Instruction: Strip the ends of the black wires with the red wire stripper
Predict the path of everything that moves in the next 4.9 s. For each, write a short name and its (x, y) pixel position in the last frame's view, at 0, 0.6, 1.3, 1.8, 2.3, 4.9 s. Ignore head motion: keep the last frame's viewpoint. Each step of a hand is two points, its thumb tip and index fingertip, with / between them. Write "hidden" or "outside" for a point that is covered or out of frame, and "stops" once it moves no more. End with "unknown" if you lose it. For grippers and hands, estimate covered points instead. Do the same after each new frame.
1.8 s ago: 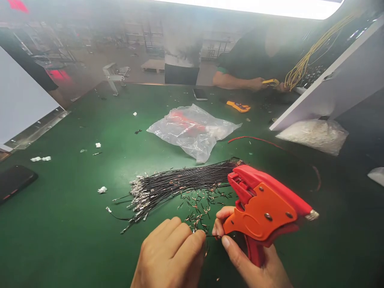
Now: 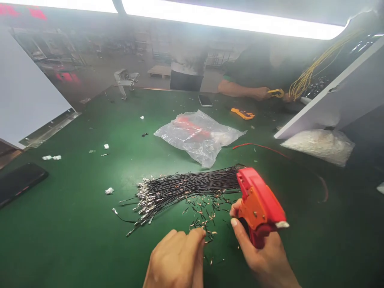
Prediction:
red and orange wire stripper: (258, 210) (240, 223) (235, 218) (225, 232) (221, 233) hidden
thin black wire: (206, 234) (212, 238) (196, 224) (198, 241) (195, 245) (193, 246)
left hand: (195, 239)/(206, 239) (205, 244)/(211, 246) (186, 231)/(196, 226) (186, 244)/(199, 251) (181, 247)/(194, 260) (194, 247)/(204, 256)
right hand: (233, 217)/(231, 209) (222, 240)/(212, 229) (231, 283)/(210, 255) outside/(200, 279) outside unknown

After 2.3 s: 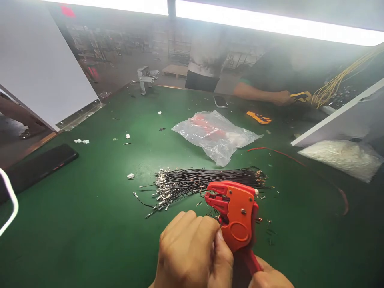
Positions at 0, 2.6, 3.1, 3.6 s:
red and orange wire stripper: (239, 224) hidden hidden (271, 209)
left hand: (206, 227)/(219, 239) (218, 228)/(225, 239) unknown

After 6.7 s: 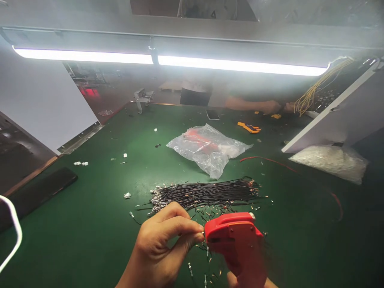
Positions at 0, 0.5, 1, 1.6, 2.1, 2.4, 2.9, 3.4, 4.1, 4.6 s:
red and orange wire stripper: hidden hidden (244, 222) (247, 225) (242, 228) (243, 227) (239, 236) (233, 232) (235, 214) (254, 215)
thin black wire: (203, 233) (203, 230) (209, 231) (230, 259) (234, 260) (234, 259) hidden hidden hidden (211, 239)
left hand: (195, 230)/(206, 238) (196, 226)/(198, 240) (202, 227)/(202, 243) (221, 256)/(228, 269) (222, 255)/(231, 268) (223, 257)/(233, 268) (226, 265)/(236, 282) (228, 264)/(232, 269) (219, 259)/(233, 277) (213, 241)/(210, 242)

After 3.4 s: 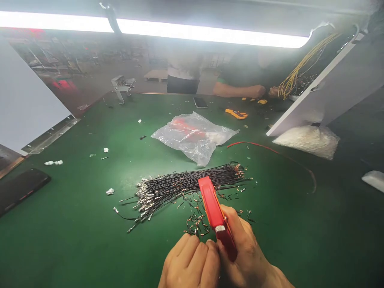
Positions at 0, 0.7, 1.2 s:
red and orange wire stripper: (217, 216) (220, 199) (235, 197)
left hand: (210, 247)/(215, 250) (200, 244)/(215, 258) (195, 228)/(193, 229)
right hand: (215, 234)/(209, 216) (219, 221)/(212, 202) (235, 235)/(213, 205)

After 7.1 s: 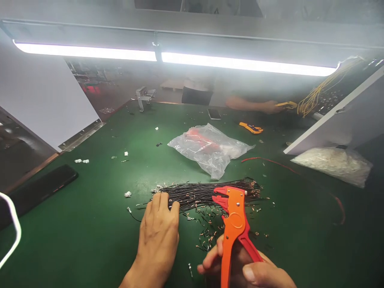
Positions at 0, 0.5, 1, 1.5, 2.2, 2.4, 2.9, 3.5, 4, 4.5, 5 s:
red and orange wire stripper: (236, 221) (272, 215) (275, 222) (308, 216) (299, 219) (292, 217) (274, 222) (284, 220) (288, 213) (271, 221) (266, 222)
thin black wire: hidden hidden hidden hidden (188, 210) (184, 207) (197, 220) (187, 227) (212, 239) (234, 250) (200, 217)
left hand: (166, 211)/(176, 211) (174, 216)/(187, 222) (199, 231)/(206, 231) (188, 218)/(196, 215) (183, 208)/(189, 206) (185, 211)/(192, 205) (197, 230)/(208, 225) (188, 220)/(191, 207) (231, 259)/(225, 215) (216, 256)/(224, 268) (208, 217)/(208, 222)
right hand: (250, 275)/(220, 253) (256, 250)/(238, 221) (249, 251)/(234, 225) (268, 231)/(259, 205) (261, 231)/(258, 203) (257, 229)/(253, 202) (247, 242)/(234, 217) (292, 270)/(257, 241) (308, 244)/(274, 219) (288, 272)/(250, 240) (281, 286)/(240, 238)

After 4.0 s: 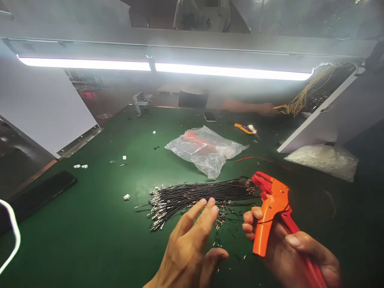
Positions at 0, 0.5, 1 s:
red and orange wire stripper: (276, 206) (260, 214) (257, 215)
thin black wire: (207, 234) (229, 244) (195, 214)
left hand: (225, 252)/(218, 210) (213, 252)/(220, 263) (202, 214)/(204, 219)
right hand: (294, 234)/(263, 212) (275, 259)/(242, 233) (269, 272)/(234, 232)

